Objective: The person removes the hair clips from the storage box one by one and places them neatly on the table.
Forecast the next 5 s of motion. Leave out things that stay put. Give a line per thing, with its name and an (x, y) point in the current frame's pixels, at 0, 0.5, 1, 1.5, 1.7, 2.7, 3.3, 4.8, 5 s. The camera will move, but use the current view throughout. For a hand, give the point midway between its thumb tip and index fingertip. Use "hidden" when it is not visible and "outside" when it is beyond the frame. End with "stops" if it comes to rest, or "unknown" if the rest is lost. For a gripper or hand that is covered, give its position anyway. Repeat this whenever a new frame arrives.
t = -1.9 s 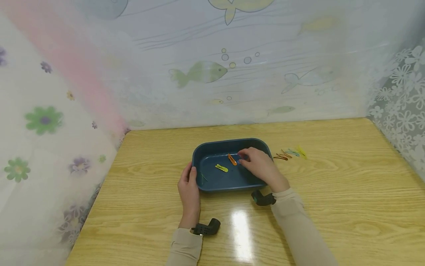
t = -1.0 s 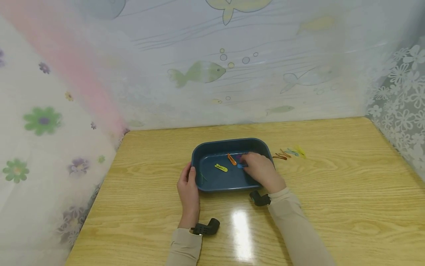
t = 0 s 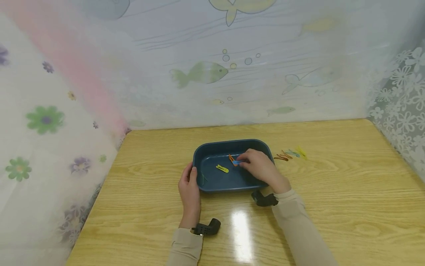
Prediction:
blue hair clip: (237, 163) (249, 166) (253, 156) (266, 149) (268, 147) (289, 142) (284, 146) stops
right hand: (237, 163) (244, 158) (254, 149) (268, 145) (270, 146) (291, 143) (287, 147) stops

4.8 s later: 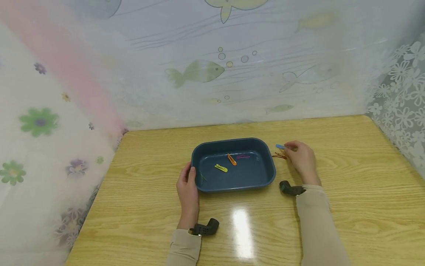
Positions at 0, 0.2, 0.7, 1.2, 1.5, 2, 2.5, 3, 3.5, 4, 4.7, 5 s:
purple hair clip: (243, 157) (243, 157) (243, 157) (243, 157) (243, 157) (243, 157) (243, 157) (243, 157) (243, 157) (239, 155) (235, 161) (236, 164)
right hand: (283, 146) (283, 146) (286, 144) (281, 140) (275, 140) (270, 137) (254, 142) (241, 146) (240, 151) (239, 152) (237, 161) (238, 164)

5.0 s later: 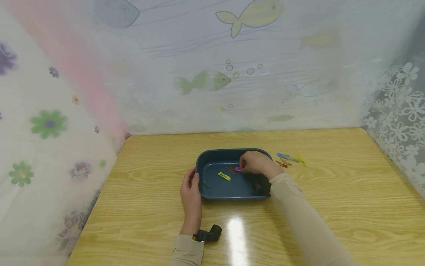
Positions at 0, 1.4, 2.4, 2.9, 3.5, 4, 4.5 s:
purple hair clip: (239, 169) (249, 160) (269, 167) (271, 168) (282, 164) (288, 165) (291, 168)
right hand: (240, 169) (246, 159) (268, 163) (270, 163) (281, 159) (287, 160) (290, 163)

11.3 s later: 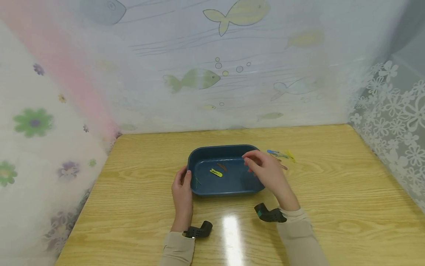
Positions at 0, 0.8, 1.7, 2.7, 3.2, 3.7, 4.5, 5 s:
right hand: (242, 159) (227, 156) (223, 161) (218, 167) (217, 169) (218, 170) (220, 167) (223, 160)

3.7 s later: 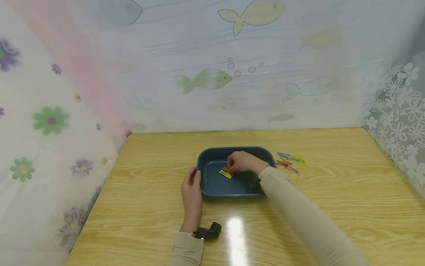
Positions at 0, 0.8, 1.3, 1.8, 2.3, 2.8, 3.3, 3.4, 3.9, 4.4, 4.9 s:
orange hair clip: (227, 171) (230, 167) (234, 163) (238, 159) (248, 156) (255, 158) (259, 166) (261, 167) (268, 165) (274, 160) (278, 160)
right hand: (227, 171) (230, 168) (232, 162) (235, 158) (243, 155) (250, 157) (254, 164) (256, 165) (264, 166) (271, 163) (276, 160)

